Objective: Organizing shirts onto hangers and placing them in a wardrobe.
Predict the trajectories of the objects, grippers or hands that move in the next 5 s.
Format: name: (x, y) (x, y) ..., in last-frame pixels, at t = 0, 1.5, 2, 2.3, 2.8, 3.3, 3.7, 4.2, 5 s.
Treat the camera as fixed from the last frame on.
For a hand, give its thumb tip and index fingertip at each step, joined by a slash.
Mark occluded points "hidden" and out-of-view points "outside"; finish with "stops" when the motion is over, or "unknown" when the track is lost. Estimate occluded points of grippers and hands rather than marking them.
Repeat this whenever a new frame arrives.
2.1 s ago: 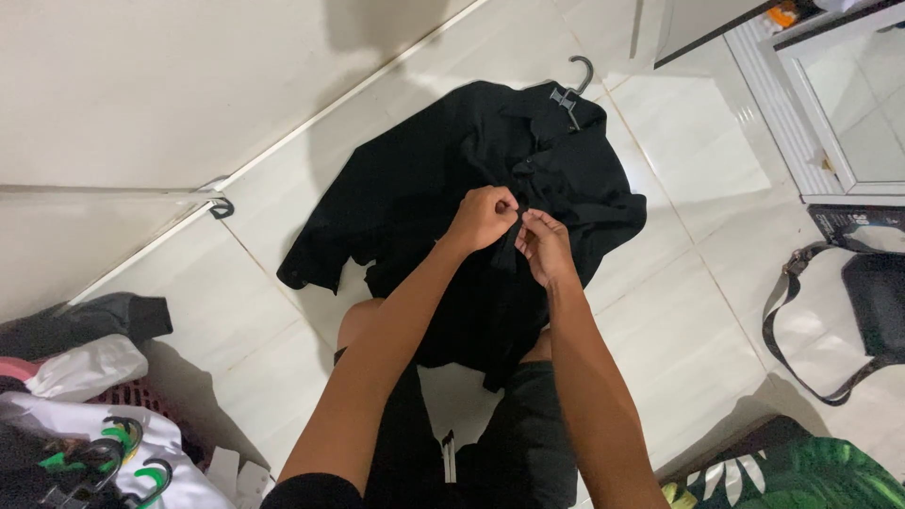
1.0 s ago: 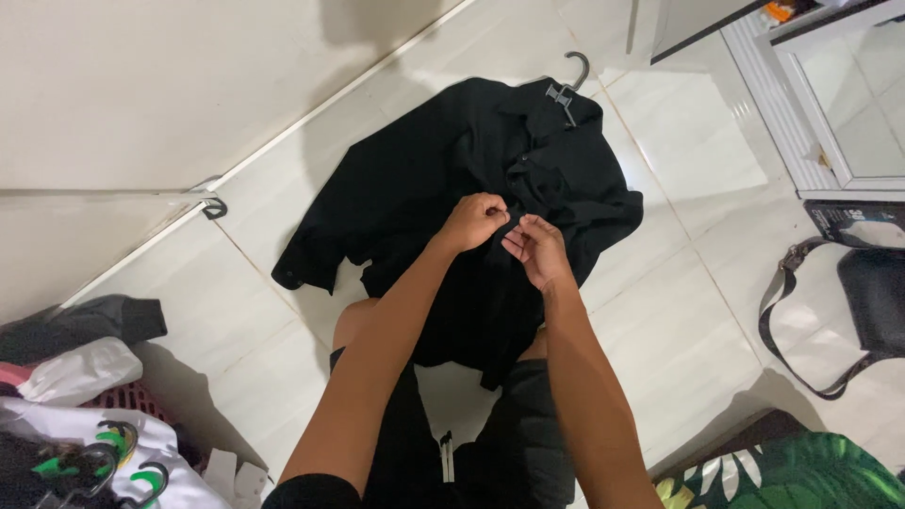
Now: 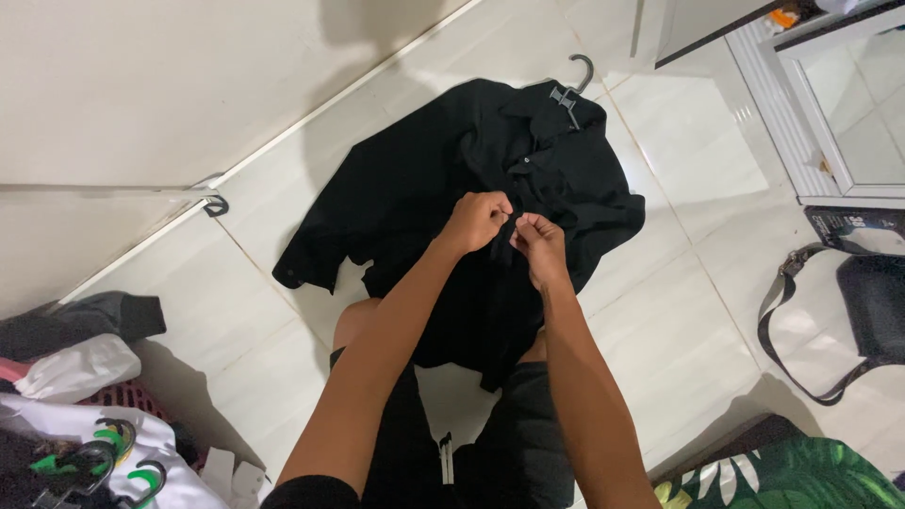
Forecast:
left hand: (502, 216)/(506, 211) (508, 214)/(507, 212) (500, 204)/(501, 195) (502, 207)/(500, 190) (496, 208)/(496, 184) (457, 216)/(464, 204) (456, 229)/(465, 220) (454, 222)/(459, 219) (491, 242)/(497, 236)
right hand: (520, 219)/(516, 223) (510, 221)/(511, 219) (504, 215)/(510, 214) (514, 216)/(508, 217) (518, 216)/(513, 218) (493, 242)/(494, 240) (477, 240)/(493, 241) (495, 240)/(503, 239) (511, 250)/(514, 244)

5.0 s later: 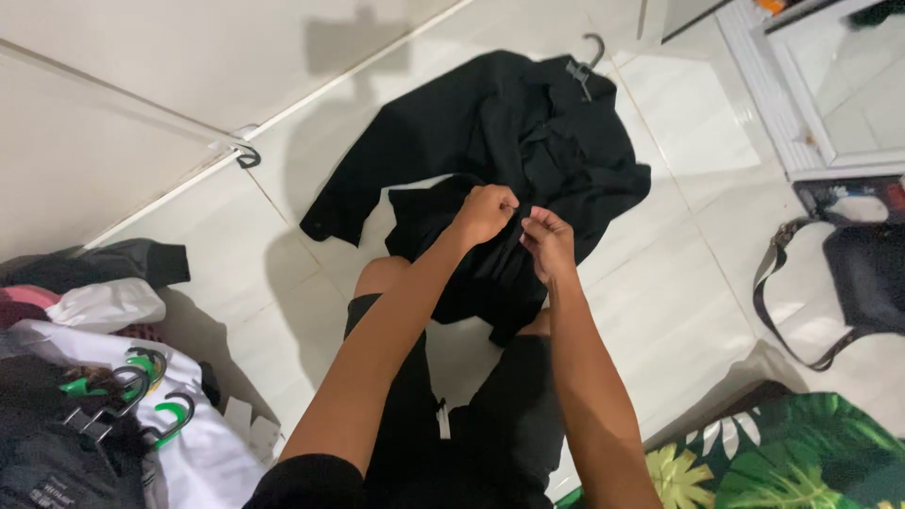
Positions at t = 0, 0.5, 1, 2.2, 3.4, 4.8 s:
left hand: (509, 207)/(514, 202) (520, 211)/(515, 209) (510, 211)/(510, 208) (513, 218)/(516, 215) (514, 238)/(529, 206) (516, 215)/(520, 206)
right hand: (525, 218)/(528, 212) (521, 219)/(523, 212) (529, 225)/(532, 217) (522, 229)/(521, 218) (543, 212)/(543, 212) (526, 222)/(527, 217)

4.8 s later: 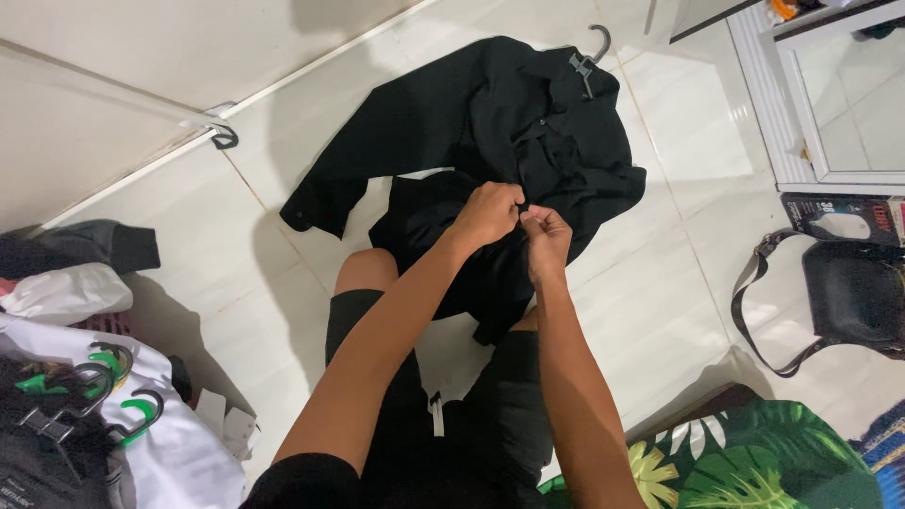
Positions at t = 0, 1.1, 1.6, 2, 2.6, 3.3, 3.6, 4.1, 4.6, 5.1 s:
left hand: (514, 207)/(519, 198) (509, 200)/(509, 192) (512, 199)/(510, 195) (508, 203)/(506, 195) (511, 199)/(510, 190) (455, 217)/(460, 202) (465, 217)/(475, 207) (467, 215)/(474, 207) (473, 210)/(477, 201) (520, 220)/(518, 219)
right hand: (523, 214)/(525, 209) (512, 213)/(529, 201) (515, 210)/(526, 205) (513, 210)/(521, 203) (526, 204)/(526, 212) (516, 216)/(513, 218) (489, 224)/(490, 223) (494, 225)/(498, 224) (510, 229)/(513, 231) (519, 229)/(524, 230)

